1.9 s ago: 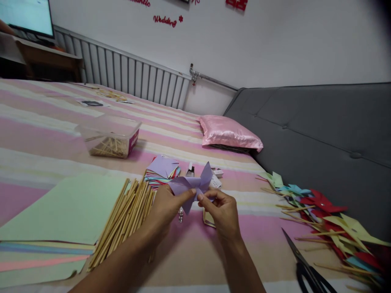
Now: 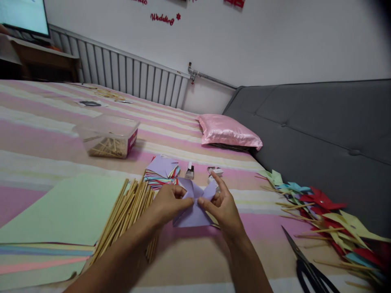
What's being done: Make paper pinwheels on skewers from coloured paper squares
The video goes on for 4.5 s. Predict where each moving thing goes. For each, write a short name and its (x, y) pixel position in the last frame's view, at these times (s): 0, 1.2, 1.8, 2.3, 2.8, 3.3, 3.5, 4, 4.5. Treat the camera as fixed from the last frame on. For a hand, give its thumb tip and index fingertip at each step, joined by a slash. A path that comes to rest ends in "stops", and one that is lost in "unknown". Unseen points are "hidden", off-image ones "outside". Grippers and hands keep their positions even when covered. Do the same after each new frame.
purple paper pinwheel: (195, 202) (186, 187) (193, 184) (195, 185) (195, 186) (196, 185) (196, 186) (192, 188) (190, 186)
left hand: (195, 202)/(190, 206) (187, 186)/(184, 191) (193, 188)/(191, 195) (194, 189)/(193, 196) (196, 190)/(194, 199) (197, 190)/(194, 198) (196, 190)/(193, 199) (191, 191)/(191, 195) (190, 189)/(189, 194)
right hand: (199, 198)/(211, 173) (187, 206)/(184, 202) (195, 194)/(199, 200) (196, 192)/(200, 199) (197, 191)/(203, 200) (198, 190)/(203, 199) (198, 190)/(201, 199) (194, 196)/(201, 199) (195, 195)/(198, 203)

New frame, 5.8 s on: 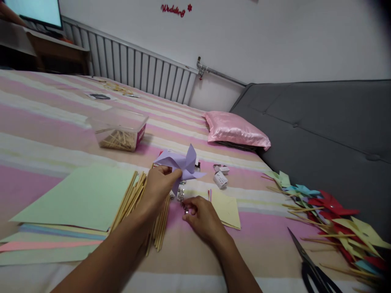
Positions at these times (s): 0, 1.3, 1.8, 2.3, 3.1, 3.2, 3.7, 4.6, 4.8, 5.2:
purple paper pinwheel: (185, 167) (186, 169) (197, 176) (202, 179) (205, 179) (205, 180) (206, 183) (209, 185) (210, 186) (206, 187)
silver thumbtack: (186, 212) (193, 195) (209, 188) (202, 189) (205, 190) (204, 189) hidden hidden hidden (205, 188)
left hand: (182, 172)/(183, 176) (185, 173)/(184, 176) (194, 183)/(194, 186) (203, 191)/(202, 193) (205, 190)/(212, 187) (205, 189)/(212, 187) (206, 189)/(213, 187) (203, 191)/(209, 193) (206, 193)/(210, 196) (206, 190)/(204, 193)
right hand: (187, 215)/(184, 203) (195, 192)/(196, 191) (211, 189)/(213, 189) (206, 191)/(204, 191) (207, 189)/(206, 191) (207, 189)/(206, 191) (208, 189)/(219, 189) (208, 189)/(206, 188) (209, 189)/(207, 190) (213, 186)/(206, 186)

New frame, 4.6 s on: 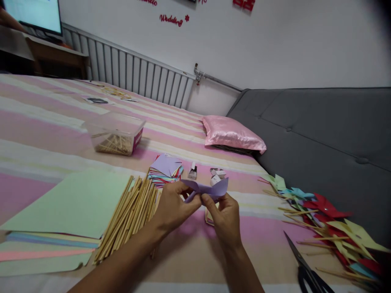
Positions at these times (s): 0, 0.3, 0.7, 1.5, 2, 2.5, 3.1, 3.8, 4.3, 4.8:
purple paper pinwheel: (205, 190) (206, 190) (202, 192) (202, 196) (198, 233) (209, 235) (209, 231) outside hidden hidden
wooden skewer: hidden hidden hidden hidden hidden (105, 237) (100, 240) (91, 244) outside hidden
left hand: (199, 196)/(205, 197) (202, 197)/(206, 200) (202, 195)/(200, 198) (175, 166)/(170, 172) (86, 242)/(91, 240) (94, 259)/(94, 257) (101, 244)/(104, 242) (33, 281)/(51, 279) unknown
right hand: (204, 194)/(202, 193) (204, 193)/(203, 194) (208, 190)/(202, 191) (202, 200)/(204, 198) (196, 240)/(200, 234) (205, 241)/(210, 240) (205, 237)/(208, 236) outside unknown

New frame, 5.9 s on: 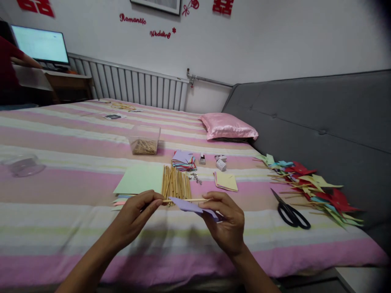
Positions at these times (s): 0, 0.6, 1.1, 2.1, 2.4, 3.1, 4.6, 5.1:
purple paper pinwheel: (193, 208) (192, 207) (191, 206) (192, 206) (192, 206) (193, 205) (196, 196) (188, 173)
left hand: (161, 199)/(163, 208) (162, 200)/(164, 208) (162, 201)/(163, 208) (161, 200)/(164, 206) (161, 200)/(164, 207) (162, 200)/(165, 205) (170, 208)/(169, 217) (182, 204)/(182, 203)
right hand: (202, 209)/(200, 207) (201, 209)/(198, 207) (201, 208)/(199, 207) (200, 209)/(199, 207) (201, 209)/(200, 207) (200, 207)/(203, 207) (198, 196)/(208, 186) (201, 188)/(197, 186)

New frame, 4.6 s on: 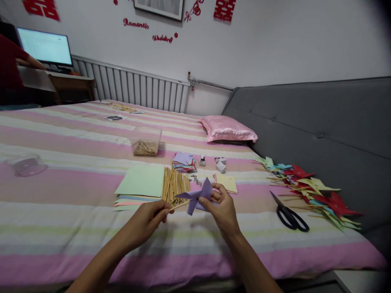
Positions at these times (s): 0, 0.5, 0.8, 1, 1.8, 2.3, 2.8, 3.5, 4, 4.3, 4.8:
purple paper pinwheel: (197, 197) (190, 174) (191, 172) (192, 173) (198, 178) (196, 175) (197, 177) (206, 184) (207, 185) (205, 184) (196, 177)
silver thumbtack: hidden (190, 174) (191, 172) (192, 173) (198, 178) (196, 175) (197, 177) (201, 180) (203, 183) (205, 184) (196, 177)
wooden skewer: (182, 204) (182, 195) (183, 193) (184, 193) (188, 200) (186, 195) (187, 196) (196, 202) (197, 203) (195, 201) (187, 195)
left hand: (172, 209)/(170, 218) (183, 204)/(184, 204) (184, 202)/(185, 203) (185, 202)/(186, 203) (191, 207)/(190, 209) (188, 204)/(187, 206) (188, 205)/(187, 207) (196, 212)/(193, 217) (198, 213)/(195, 218) (195, 211)/(193, 215) (189, 205)/(187, 207)
right hand: (200, 197)/(209, 187) (202, 189)/(198, 187) (204, 187)/(201, 190) (202, 188)/(201, 194) (194, 193)/(196, 194) (211, 185)/(211, 191) (197, 194)/(198, 198) (207, 185)/(207, 184) (209, 186)/(209, 183) (209, 185)/(209, 183) (207, 187)/(208, 192)

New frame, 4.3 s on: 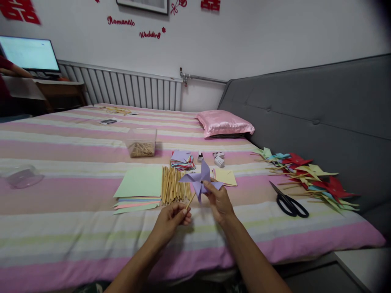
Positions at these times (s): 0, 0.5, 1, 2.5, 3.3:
purple paper pinwheel: (202, 181) (192, 174) (200, 180) (191, 178) (185, 174)
silver thumbtack: (202, 181) (192, 174) hidden (191, 177) (185, 173)
wooden skewer: (192, 199) (184, 193) (191, 199) (185, 198) (181, 195)
left hand: (192, 208)/(191, 212) (186, 203)/(185, 205) (192, 209)/(190, 213) (187, 206)/(186, 208) (184, 203)/(184, 206)
right hand: (205, 182)/(205, 180) (204, 183)/(206, 188) (201, 184)/(201, 181) (211, 178)/(211, 175) (207, 180)/(207, 181)

